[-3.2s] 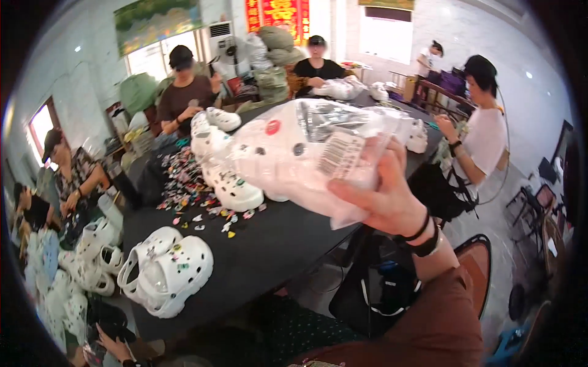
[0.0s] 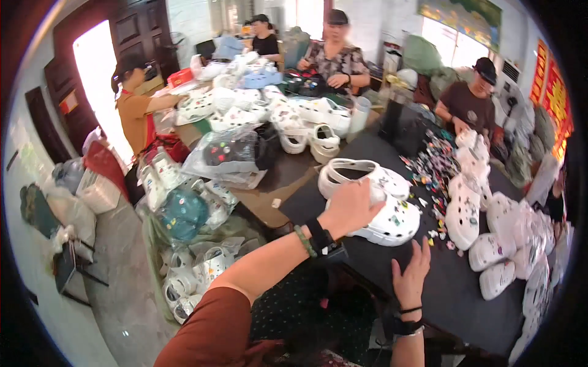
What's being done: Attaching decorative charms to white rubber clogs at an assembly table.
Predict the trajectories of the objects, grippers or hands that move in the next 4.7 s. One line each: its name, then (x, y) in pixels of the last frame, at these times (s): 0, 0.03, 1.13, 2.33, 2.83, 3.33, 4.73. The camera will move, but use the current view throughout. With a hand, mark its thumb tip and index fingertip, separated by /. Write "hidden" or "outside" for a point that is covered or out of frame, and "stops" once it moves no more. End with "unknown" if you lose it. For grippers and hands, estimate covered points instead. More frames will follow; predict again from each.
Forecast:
pair of white clogs with golf and star charms: (372, 200) (374, 201) (387, 200) (414, 204) (408, 202) (407, 200) (388, 195)
small pale shoe charm: hidden hidden hidden hidden hidden (438, 229) (415, 190)
left hand: (380, 205)/(365, 184) (379, 204)/(364, 185) (378, 179)/(360, 174) (391, 213)/(374, 193) (379, 199)/(372, 189) stops
right hand: (397, 263)/(416, 242) (396, 263)/(414, 242) (394, 263)/(407, 246) (392, 266)/(401, 249) (433, 252)/(433, 246) (440, 236)/(437, 232) (416, 196)/(410, 189)

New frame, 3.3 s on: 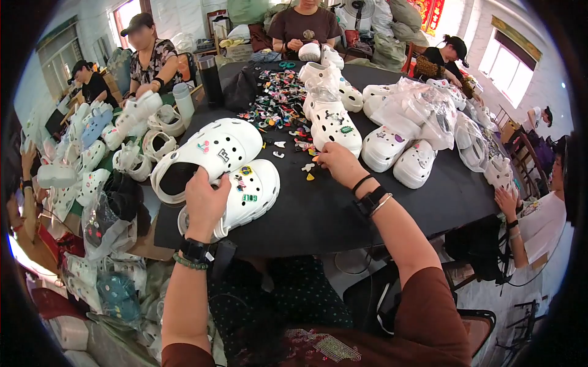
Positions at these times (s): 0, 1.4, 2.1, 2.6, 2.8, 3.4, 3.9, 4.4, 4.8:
small pale shoe charm: (317, 159) (256, 144) (235, 146) hidden hidden hidden (236, 145) stops
right hand: (324, 163)/(318, 162) (259, 150)/(251, 146) (240, 150)/(238, 145) (235, 144)/(229, 143) (243, 146)/(215, 109) (242, 154)/(216, 109) (259, 137)/(258, 108) (333, 162)/(333, 158) (318, 154)/(314, 152)

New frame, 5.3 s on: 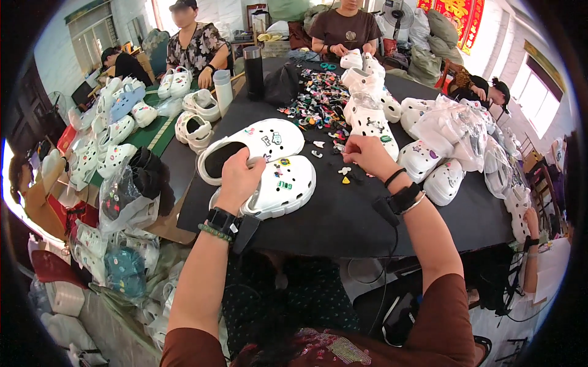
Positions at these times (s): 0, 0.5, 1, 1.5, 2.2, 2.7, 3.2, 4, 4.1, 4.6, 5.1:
pair of white clogs with golf and star charms: (263, 167) (263, 168) (263, 168) (263, 167) (261, 167) (262, 169) (258, 173) (256, 174) stops
small orange shoe charm: (344, 152) (294, 168) (289, 170) (293, 171) (289, 176) (288, 171) (287, 172) (290, 171) (290, 171) (284, 169) (273, 168)
left hand: (263, 160)/(254, 161) (263, 160)/(253, 162) (265, 160)/(255, 161) (266, 161)/(256, 163) (267, 163)/(256, 165) (263, 158)/(253, 160) (237, 166)/(229, 156) (229, 178)/(229, 165) (230, 181)/(225, 163) (222, 186)/(219, 174) (214, 187)/(216, 181)
right hand: (347, 159)/(350, 154) (296, 169)/(295, 166) (292, 170)/(295, 168) (292, 172)/(303, 144) (285, 177)/(303, 145) (317, 188)/(326, 165) (339, 210)/(338, 199) (341, 210)/(340, 199) (342, 209)/(340, 199) (339, 209)/(338, 199) (336, 209)/(335, 199)

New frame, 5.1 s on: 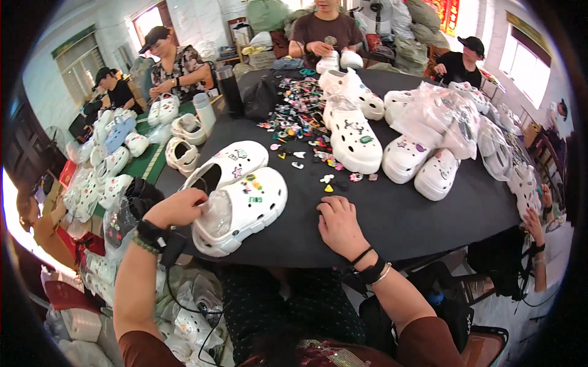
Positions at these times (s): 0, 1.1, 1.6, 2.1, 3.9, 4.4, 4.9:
pair of white clogs with golf and star charms: (237, 195) (206, 198) (161, 130) (160, 144) stops
pair of white clogs with red heart and cartoon charms: hidden hidden hidden hidden (194, 353) (197, 353) (166, 351)
clear plastic slipper bag: hidden hidden hidden hidden (196, 354) (200, 354) (168, 353)
small orange shoe charm: (256, 185) (224, 179) hidden hidden hidden hidden hidden
left hand: (201, 210)/(204, 204) (168, 199)/(169, 194) (146, 141)/(143, 140) (157, 138)/(155, 139) (187, 353)/(175, 360) (187, 360)/(187, 361) (140, 361)/(142, 363)
right hand: (324, 219)/(321, 209) (330, 222)/(326, 210) (336, 227)/(331, 215) (338, 229)/(332, 217) (353, 196)/(350, 187) (350, 204)/(346, 196) (337, 217)/(333, 208)

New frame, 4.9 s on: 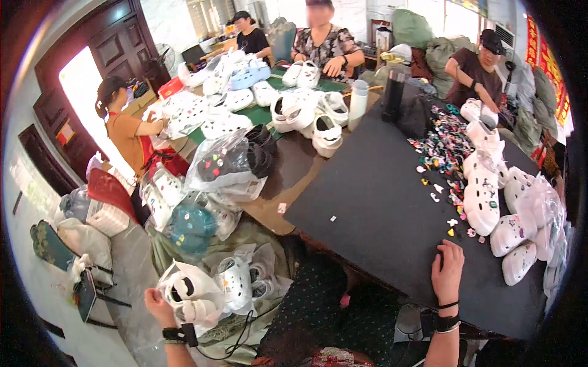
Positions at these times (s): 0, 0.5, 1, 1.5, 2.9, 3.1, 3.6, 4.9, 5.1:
pair of white clogs with red heart and cartoon charms: (191, 295) (252, 201) (408, 233) (394, 232) (393, 230) (392, 240) (391, 274) (344, 231) (365, 218)
clear plastic slipper bag: (191, 298) (254, 212) (392, 230) (378, 229) (376, 224) (373, 231) (363, 249) (502, 240) (518, 252)
left hand: (156, 291)/(156, 294) (196, 140)/(204, 136) (314, 183)/(341, 181) (316, 213)/(306, 213) (380, 230)/(375, 208) (361, 230)/(368, 211) (345, 274)/(359, 260) (311, 231)/(323, 220) (324, 221)/(334, 209)
right hand: (440, 258)/(442, 248) (436, 256)/(439, 248) (429, 259)/(436, 245) (428, 260)/(437, 247) (452, 234)/(445, 234) (452, 233)/(439, 236) (459, 233)/(447, 228) (529, 291)/(530, 280) (531, 309)/(535, 296)

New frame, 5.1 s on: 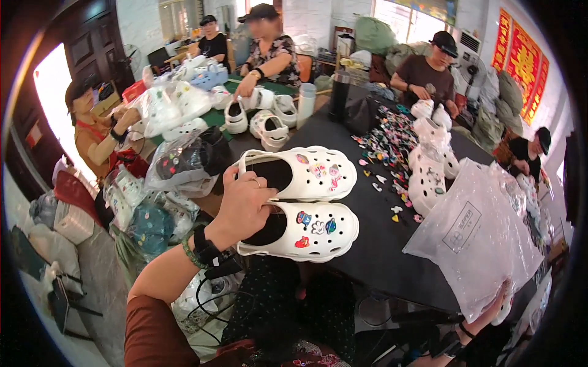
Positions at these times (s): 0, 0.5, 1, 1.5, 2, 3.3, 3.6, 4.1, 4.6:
pair of white clogs with red heart and cartoon charms: (299, 202) (332, 208) (319, 203) (319, 203) (319, 203) (319, 203) (319, 203) (319, 203) (335, 204)
clear plastic slipper bag: (475, 237) (487, 271) (501, 262) (323, 253) (319, 262) (219, 185) (163, 105) (171, 112) (171, 112)
left hand: (266, 209)/(274, 197) (308, 204)/(311, 187) (332, 225)/(336, 208) (306, 303)/(329, 219) (288, 285)/(314, 281) (202, 195)/(201, 175) (149, 119)/(152, 113) (220, 146)/(223, 136) (325, 220)/(316, 196)
right hand: (500, 288)/(503, 276) (486, 302)/(514, 300) (513, 303)/(525, 289) (364, 272)/(362, 241) (336, 274)/(346, 239) (393, 248)/(392, 240) (391, 254)/(392, 249) (386, 251)/(387, 246) (382, 251)/(385, 247)

